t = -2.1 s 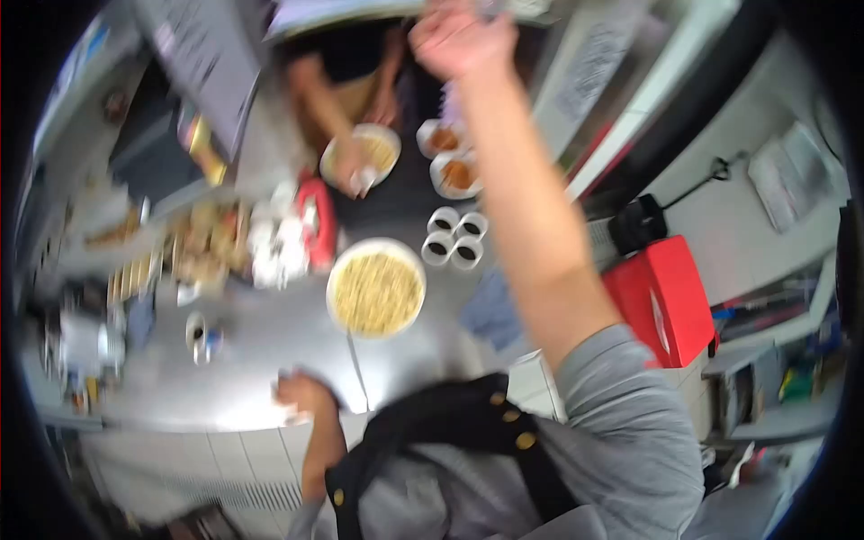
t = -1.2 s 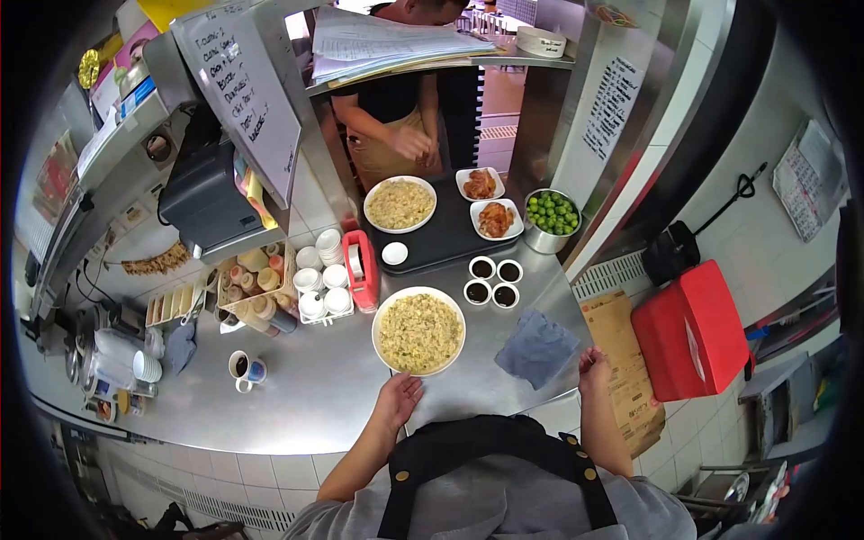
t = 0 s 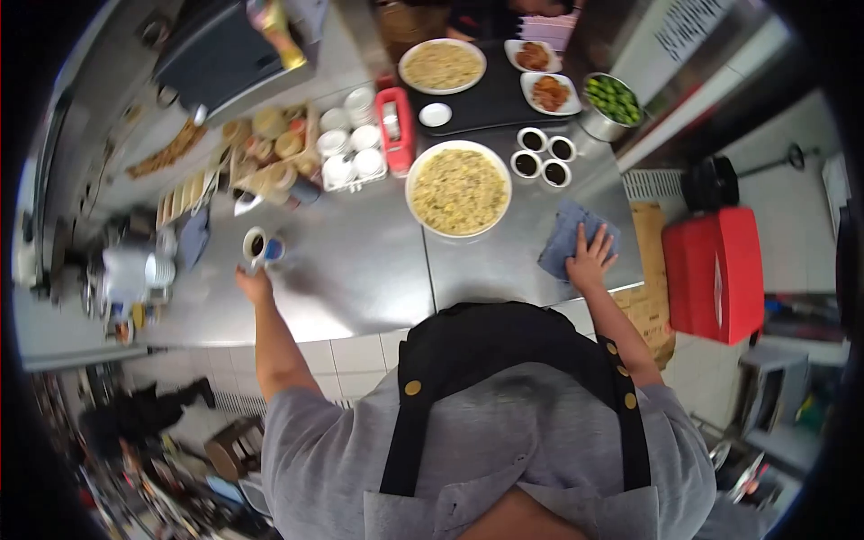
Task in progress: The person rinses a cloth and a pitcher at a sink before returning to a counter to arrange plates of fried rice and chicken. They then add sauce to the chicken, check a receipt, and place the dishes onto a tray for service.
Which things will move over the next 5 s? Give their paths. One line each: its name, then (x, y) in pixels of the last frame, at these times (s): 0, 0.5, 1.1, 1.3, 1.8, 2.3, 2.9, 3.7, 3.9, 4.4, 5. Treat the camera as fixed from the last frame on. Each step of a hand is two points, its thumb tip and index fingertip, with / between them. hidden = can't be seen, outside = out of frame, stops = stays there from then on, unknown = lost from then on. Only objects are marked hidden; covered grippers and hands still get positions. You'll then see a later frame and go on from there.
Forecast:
blue cleaning cloth: (578, 240) (568, 256) (590, 194) (596, 175) (593, 235) (498, 275) (336, 316) (213, 295) stops
blue cleaning cloth: (193, 236) (193, 236) (193, 236) (193, 236) (193, 236) (193, 236) (193, 236) (193, 236) (193, 239) (193, 270) (228, 253)
left hand: (258, 268)/(235, 266) (289, 300)/(279, 305) (355, 333)/(341, 329) (360, 340)/(343, 334) (323, 328)/(312, 336) (315, 341)/(300, 340) (396, 471)/(393, 473) (332, 464)/(333, 465) (317, 460)/(319, 461) (232, 424)/(233, 422) (243, 430)/(246, 430)
right hand: (571, 261)/(584, 225) (546, 269)/(567, 244) unknown

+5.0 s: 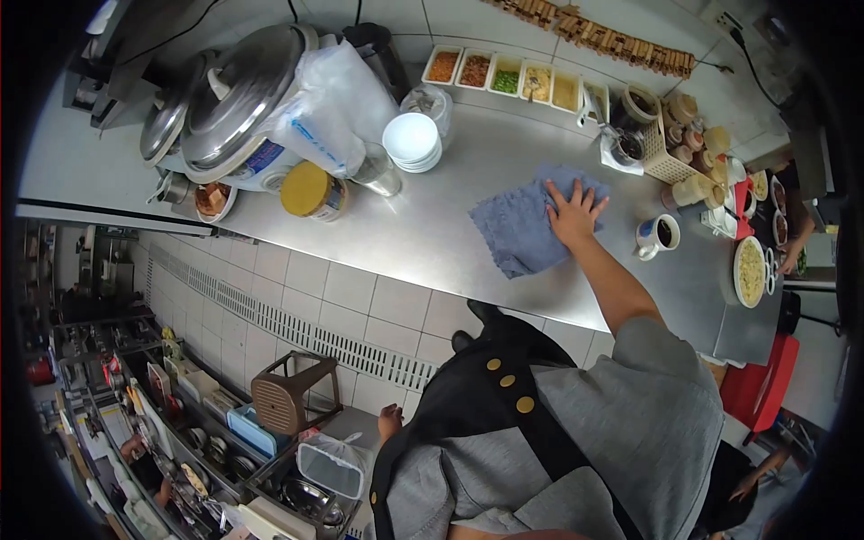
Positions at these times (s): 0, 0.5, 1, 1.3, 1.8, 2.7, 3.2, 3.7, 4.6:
blue cleaning cloth: (518, 232) (518, 232) (541, 232) (544, 140) stops
blue cleaning cloth: (570, 197) (505, 141) (495, 141) stops
left hand: (398, 407)/(397, 404) (399, 407)/(394, 404) (392, 384)/(388, 381) (388, 372)/(385, 370) (394, 379)/(388, 373) (457, 307)/(463, 296) (574, 314)/(586, 306) (661, 383)/(672, 377) (707, 382)/(707, 374)
right hand: (547, 206)/(552, 181) (474, 163)/(483, 131) (536, 240)/(533, 218) (512, 151)/(536, 134) (508, 189)/(531, 162) (509, 420)/(534, 423) (514, 451)/(517, 454) (579, 465)/(578, 466) (706, 402)/(701, 400)

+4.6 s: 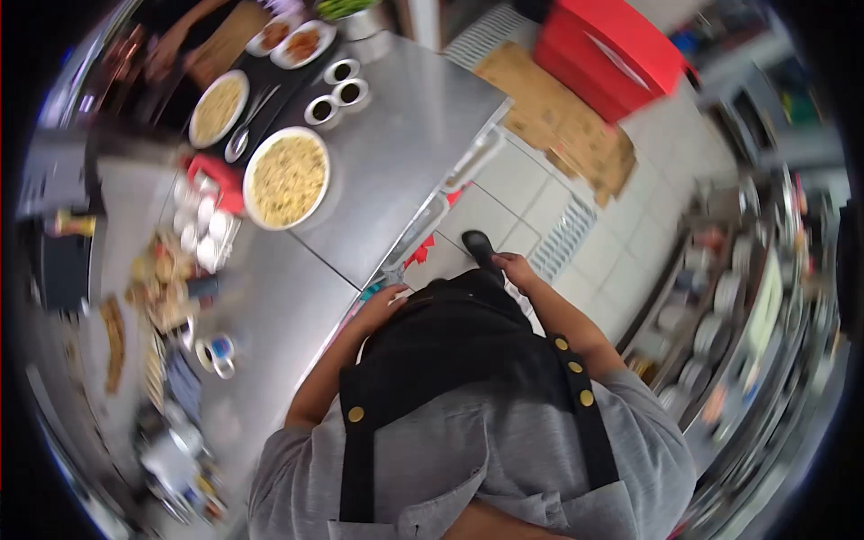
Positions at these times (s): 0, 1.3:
left hand: (405, 303)/(406, 287) (348, 324)/(342, 322)
right hand: (494, 256)/(493, 257) (566, 244)/(564, 248)

